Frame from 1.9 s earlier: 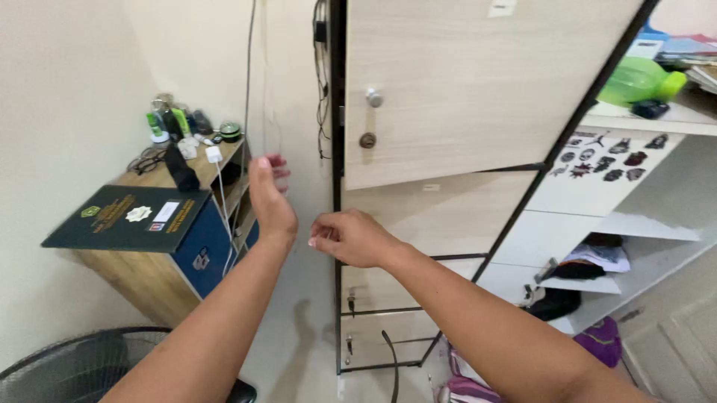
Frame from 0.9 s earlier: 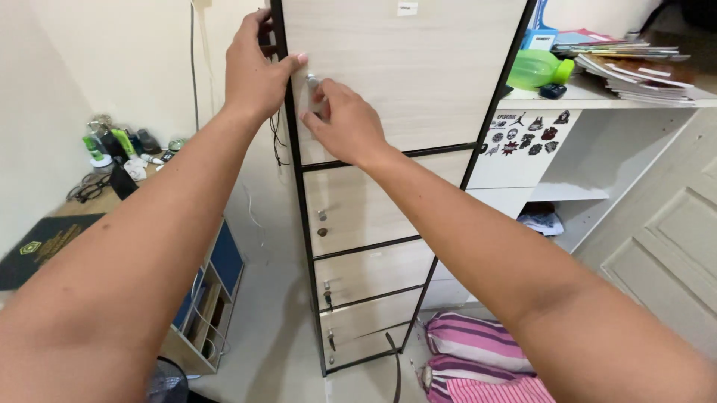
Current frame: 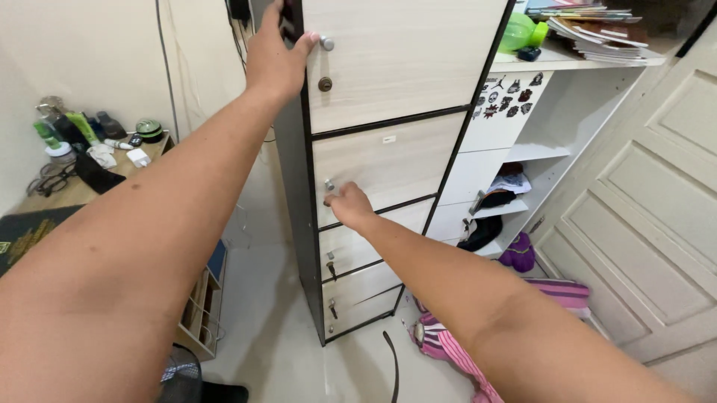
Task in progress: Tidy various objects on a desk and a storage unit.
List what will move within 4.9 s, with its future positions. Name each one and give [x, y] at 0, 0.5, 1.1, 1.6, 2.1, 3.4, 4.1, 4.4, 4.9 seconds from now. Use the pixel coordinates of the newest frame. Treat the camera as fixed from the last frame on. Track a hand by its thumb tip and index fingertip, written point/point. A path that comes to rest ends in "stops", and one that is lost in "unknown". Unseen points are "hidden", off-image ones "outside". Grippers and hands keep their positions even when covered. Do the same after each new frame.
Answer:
left hand: [315, 37]/[280, 0] [305, 36]/[275, 7] [278, 181]/[274, 185] [334, 241]/[317, 227] [318, 266]/[317, 273] [312, 294]/[328, 294] [298, 268]/[304, 269] [294, 237]/[313, 240] [305, 195]/[290, 199]
right hand: [325, 197]/[342, 190] [363, 204]/[360, 216] [374, 202]/[354, 228] [380, 204]/[357, 229] [387, 204]/[386, 217] [385, 196]/[387, 211] [385, 205]/[384, 216] [382, 208]/[380, 219] [385, 184]/[381, 195]

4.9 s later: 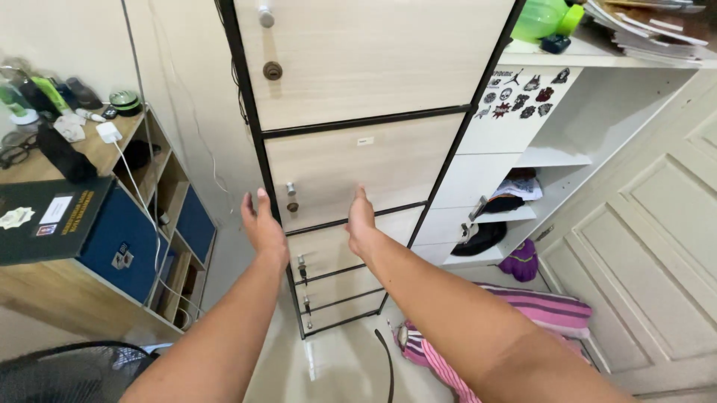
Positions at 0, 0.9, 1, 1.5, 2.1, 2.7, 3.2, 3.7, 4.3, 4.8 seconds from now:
tall wood-look locker cabinet with black frame: [356, 181] [356, 181] [356, 181] [359, 189] [357, 188] [353, 187] [355, 185] [344, 178] stops
left hand: [261, 191]/[249, 193] [265, 44]/[222, 19] [280, 35]/[232, 14] [312, 17]/outside [339, 37]/outside [332, 40]/outside [335, 45]/outside [287, 139]/[252, 133] [253, 144]/[266, 162] [253, 142]/[268, 168]
right hand: [359, 185]/[357, 195] [455, 93]/[470, 85] [456, 51]/[499, 16] [423, 65]/[482, 4] [422, 62]/[479, 1] [420, 65]/[478, 6] [423, 61]/[478, 3] [429, 92]/[479, 73] [434, 98]/[437, 93] [433, 99]/[437, 95]

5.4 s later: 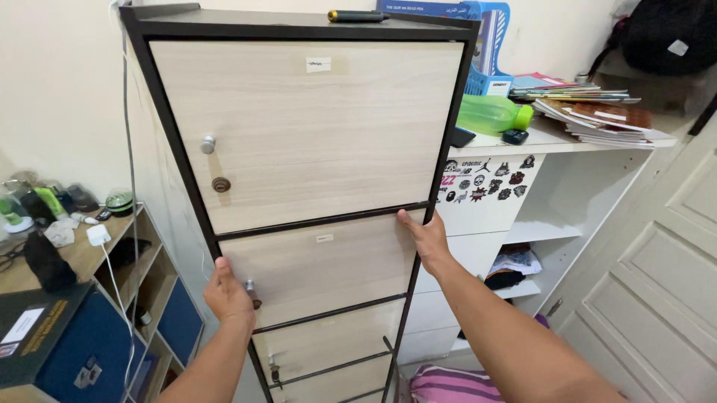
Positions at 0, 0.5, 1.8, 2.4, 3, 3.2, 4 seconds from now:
left hand: [221, 256]/[238, 277] [220, 252]/[237, 276] [217, 252]/[229, 256] stops

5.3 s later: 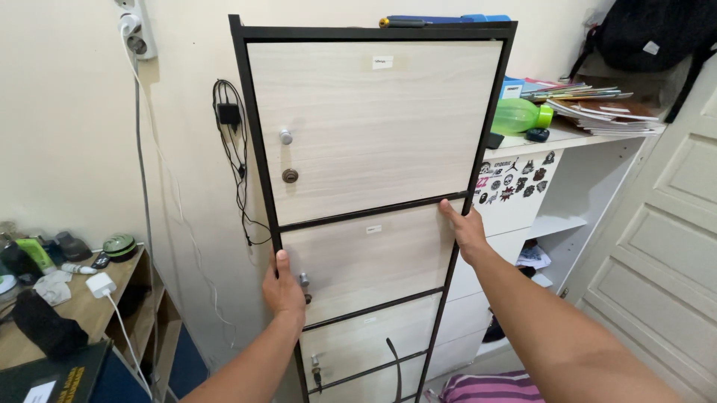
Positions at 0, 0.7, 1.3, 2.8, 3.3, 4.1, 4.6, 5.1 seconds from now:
tall wood-look locker cabinet with black frame: [372, 274] [370, 268] [369, 265] stops
left hand: [283, 248]/[277, 249] [283, 246]/[283, 252] [283, 241]/[275, 240] [285, 240]/[276, 236] [358, 243]/[344, 190] [350, 253]/[344, 194] stops
right hand: [441, 202]/[447, 201] [439, 198]/[445, 198] [439, 193]/[447, 190] [448, 188]/[472, 177] [407, 199]/[447, 163] [393, 216]/[431, 171] stops

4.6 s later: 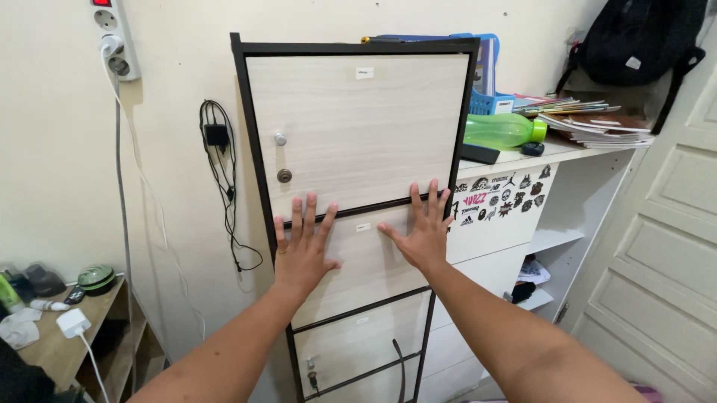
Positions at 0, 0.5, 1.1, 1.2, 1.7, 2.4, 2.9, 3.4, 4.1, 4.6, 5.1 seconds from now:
tall wood-look locker cabinet with black frame: [361, 271] [359, 272] [357, 273] [357, 277] [393, 222] stops
left hand: [338, 267]/[334, 205] [335, 265]/[331, 209] [288, 246]/[243, 207] [291, 254]/[250, 213] [337, 282]/[332, 275] [482, 297]/[474, 297] [643, 303]/[627, 328] [657, 300]/[641, 322] [573, 173]/[559, 190] [517, 149]/[505, 140] [503, 137]/[478, 127]
right hand: [379, 229]/[414, 182] [379, 229]/[414, 183] [354, 221]/[387, 169] [362, 230]/[388, 175] [397, 252]/[402, 233] [543, 302]/[544, 303] [698, 298]/[703, 320] [715, 287]/[707, 291] [602, 173]/[601, 179] [555, 133]/[556, 137] [524, 121]/[528, 104]

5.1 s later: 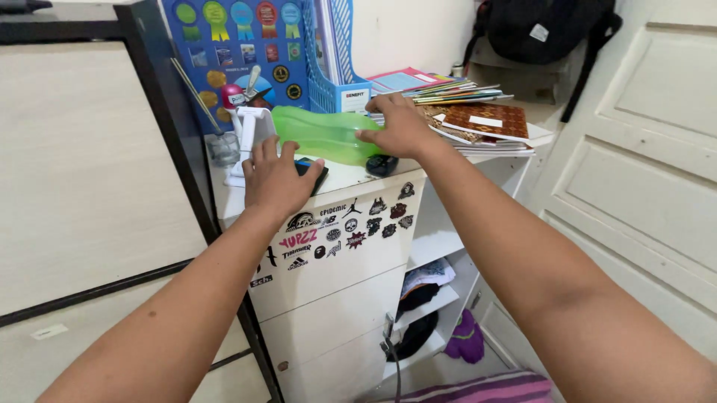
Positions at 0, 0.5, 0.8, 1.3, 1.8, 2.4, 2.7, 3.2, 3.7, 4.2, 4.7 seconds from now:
green plastic water bottle: [327, 135] [332, 135] [328, 131] [307, 97] [297, 79] [293, 85] [292, 82] stops
left hand: [319, 164]/[292, 146] [328, 159]/[304, 136] [324, 159]/[301, 146] [320, 161]/[298, 153] [324, 163]/[308, 167] [325, 164]/[309, 168] [325, 162]/[309, 167] [323, 161]/[309, 171] stops
right hand: [359, 136]/[370, 109] [356, 149]/[352, 113] [355, 140]/[351, 103] [317, 71]/[329, 37] [279, 30]/outside [273, 58]/[302, 2] [279, 97]/[303, 21] [282, 96]/[301, 32] [281, 95]/[299, 38] [289, 106]/[297, 45] [298, 110]/[286, 53]

